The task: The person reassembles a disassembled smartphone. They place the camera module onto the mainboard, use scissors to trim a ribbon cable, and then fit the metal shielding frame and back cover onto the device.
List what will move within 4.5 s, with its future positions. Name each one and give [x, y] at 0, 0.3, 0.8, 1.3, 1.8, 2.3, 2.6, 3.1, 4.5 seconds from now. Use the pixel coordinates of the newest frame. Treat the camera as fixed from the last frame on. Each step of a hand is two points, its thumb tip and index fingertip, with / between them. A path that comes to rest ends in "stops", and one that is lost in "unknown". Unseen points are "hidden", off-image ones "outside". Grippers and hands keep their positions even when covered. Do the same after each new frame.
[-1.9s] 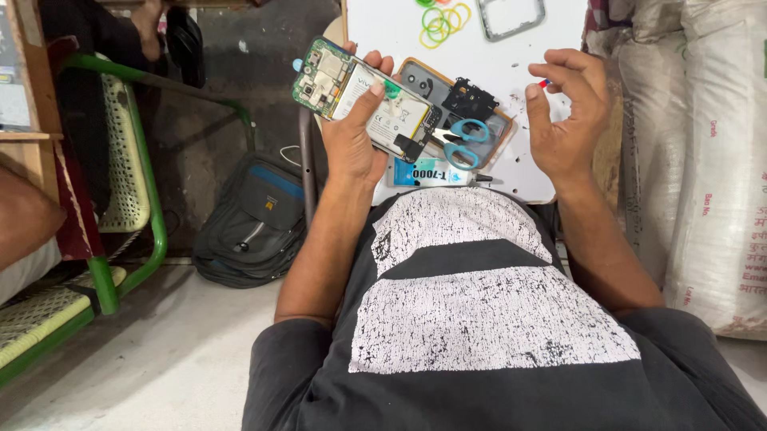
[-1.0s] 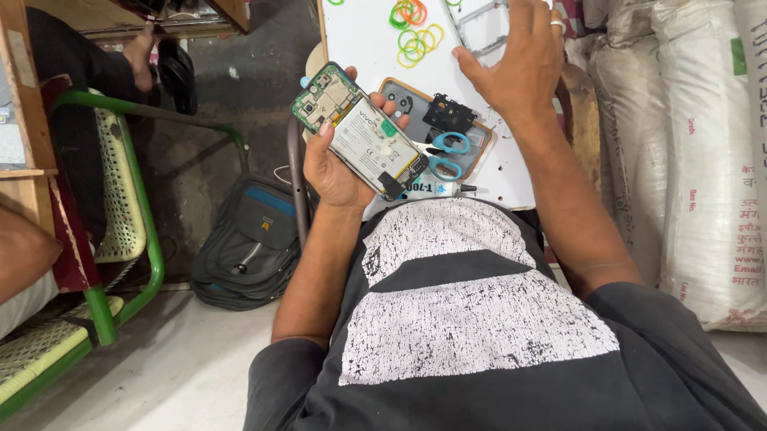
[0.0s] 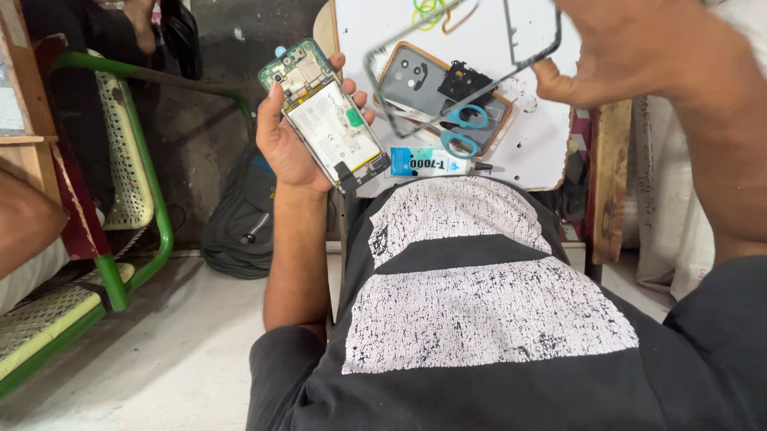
opened smartphone with exposed battery: [324, 117] [341, 124] [352, 125] [356, 125] [416, 134] [420, 101] [424, 99] [421, 92] [399, 91]
gray-green phone housing frame: [494, 12] [493, 13] [480, 12] [475, 34] [454, 91] [444, 42] [452, 51] [455, 44] [447, 21]
left hand: [273, 84]/[339, 55] [303, 91]/[360, 69] [319, 92]/[376, 71] [327, 92]/[381, 74] [406, 93]/[469, 91] [447, 90]/[445, 36] [470, 93]/[445, 39] [476, 93]/[448, 42] [324, 79]/[394, 24]

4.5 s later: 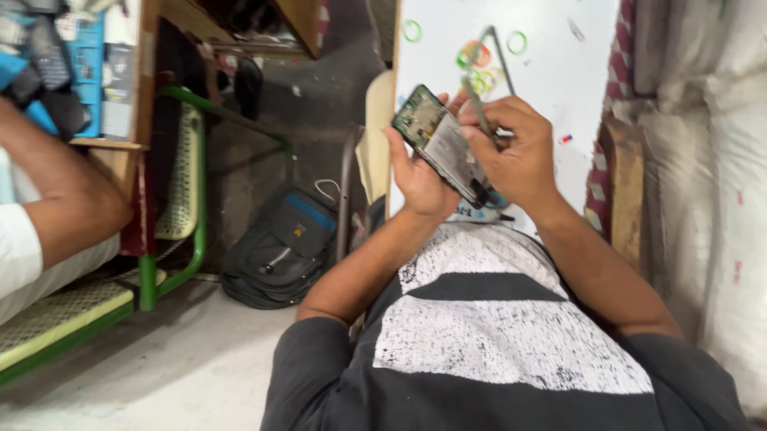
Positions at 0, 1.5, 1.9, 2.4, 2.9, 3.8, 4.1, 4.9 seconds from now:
opened smartphone with exposed battery: [442, 146] [437, 145] [435, 141] [438, 142] [439, 140] [422, 148] [412, 164] [460, 186]
gray-green phone housing frame: [493, 96] [451, 126] [449, 120] [434, 137] [434, 140] [423, 146] [414, 164] [472, 187]
black mainboard cover plate: [499, 147] [499, 147] [499, 147] [499, 147] [499, 147] [499, 147] [499, 147] [531, 87]
left hand: [383, 129]/[445, 96] [391, 140]/[447, 103] [388, 137]/[443, 98] [394, 143]/[434, 102] [404, 143]/[432, 103] [351, 129]/[434, 106] [354, 130]/[440, 120] [404, 151]/[493, 166]
right hand: [468, 131]/[467, 121] [446, 153]/[450, 144] [442, 152]/[445, 141] [447, 159]/[442, 145] [442, 168]/[437, 149] [519, 158]/[528, 132] [510, 158]/[524, 134] [555, 92]/[562, 82]

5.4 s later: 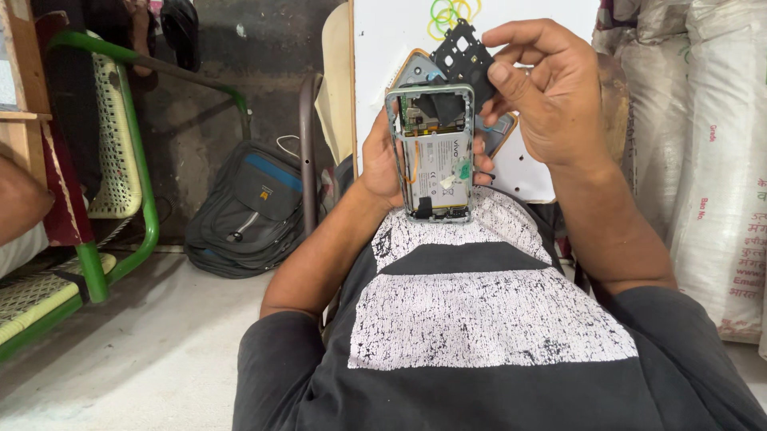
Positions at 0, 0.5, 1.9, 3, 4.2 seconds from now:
gray-green phone housing frame: [433, 153] [446, 156] [450, 159] [439, 146] [433, 148]
black mainboard cover plate: [465, 62] [445, 120] [435, 106] [436, 100] [429, 97]
left hand: [388, 96]/[474, 108] [380, 99]/[476, 120] [423, 133]/[483, 121] [411, 140]/[481, 122] [415, 122]/[474, 115]
right hand: [496, 70]/[492, 44] [495, 99]/[467, 85] [452, 102]/[458, 77] [474, 75]/[469, 72] [458, 97]/[454, 66]

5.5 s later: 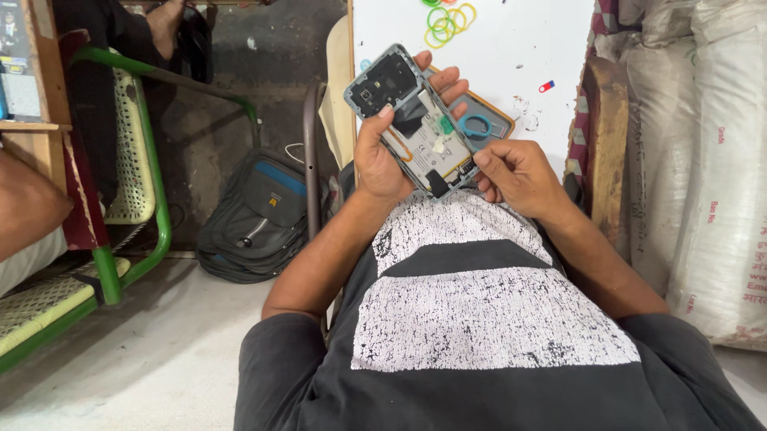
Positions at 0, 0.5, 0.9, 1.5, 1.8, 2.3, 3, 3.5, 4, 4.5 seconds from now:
opened smartphone with exposed battery: [411, 122] [407, 109] [402, 96] [400, 92] [402, 97] [397, 100] [408, 109] [412, 100] [452, 107] [429, 121]
gray-green phone housing frame: [412, 123] [408, 110] [404, 97] [400, 92] [402, 97] [397, 100] [408, 109] [412, 102] [453, 103] [432, 113]
black mainboard cover plate: [382, 83] [372, 73] [361, 64] [354, 64] [355, 68] [349, 71] [367, 73] [367, 67] hidden hidden
left hand: [389, 110]/[426, 55] [383, 106]/[411, 43] [375, 98]/[395, 31] [372, 99]/[384, 31] [371, 102]/[386, 33] [368, 104]/[386, 38] [380, 111]/[408, 44] [397, 88]/[388, 39] [425, 106]/[421, 49] [417, 114]/[401, 78]
right hand: [481, 155]/[478, 176] [483, 145]/[478, 164] [465, 163]/[458, 182] [465, 157]/[461, 177] [482, 141]/[471, 165] [474, 142]/[469, 165] [495, 138]/[494, 164] [445, 158]/[463, 133] [476, 135]/[488, 116] [471, 146]/[483, 124]

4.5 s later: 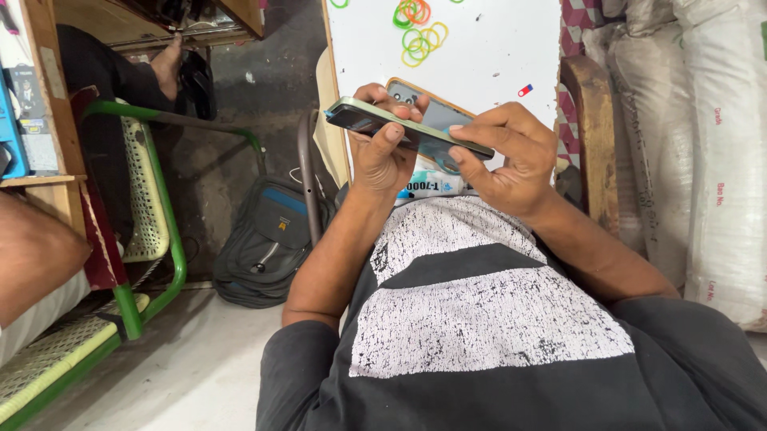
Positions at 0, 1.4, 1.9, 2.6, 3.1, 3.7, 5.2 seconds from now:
opened smartphone with exposed battery: [410, 132] [415, 134] [423, 140] [419, 136] [404, 139] [394, 133] [451, 165]
gray-green phone housing frame: [411, 125] [415, 128] [423, 133] [419, 128] [404, 134] [394, 128] [451, 158]
left hand: [398, 126]/[381, 95] [425, 143]/[397, 109] [454, 148]/[436, 117] [437, 144]/[415, 119] [387, 136]/[370, 117] [369, 128]/[354, 113] [443, 153]/[453, 131]
right hand: [451, 151]/[458, 129] [431, 136]/[431, 116] [433, 139]/[439, 117] [450, 140]/[450, 123] [435, 152]/[439, 135] [442, 157]/[450, 135] [478, 140]/[480, 117]

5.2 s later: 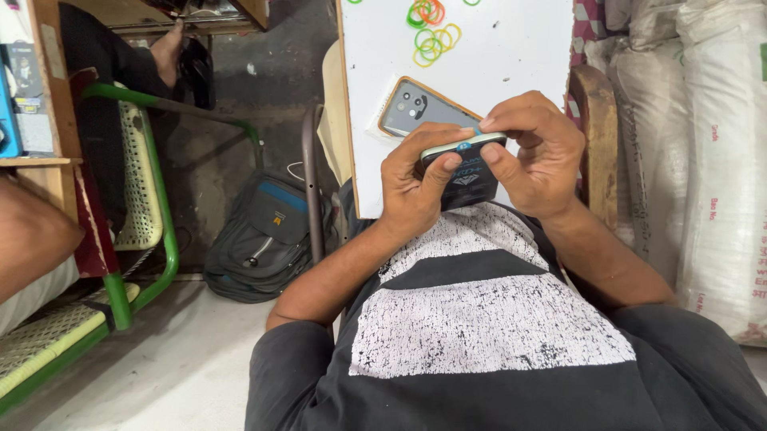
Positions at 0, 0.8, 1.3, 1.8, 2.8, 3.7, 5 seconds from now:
opened smartphone with exposed battery: [461, 171] [465, 170] [473, 165] [472, 168] [487, 178] [488, 153] [442, 151]
gray-green phone housing frame: [461, 165] [465, 164] [473, 159] [472, 162] [489, 173] [488, 151] [443, 142]
left hand: [455, 159]/[465, 138] [448, 152]/[452, 122] [439, 149]/[458, 123] [437, 148]/[459, 127] [453, 179]/[476, 160] [454, 172]/[454, 150] [435, 157]/[425, 124]
right hand: [489, 148]/[493, 126] [481, 146]/[484, 125] [494, 133]/[493, 117] [491, 142]/[497, 122] [478, 182]/[492, 154] [527, 153]/[543, 118] [472, 153]/[478, 137]

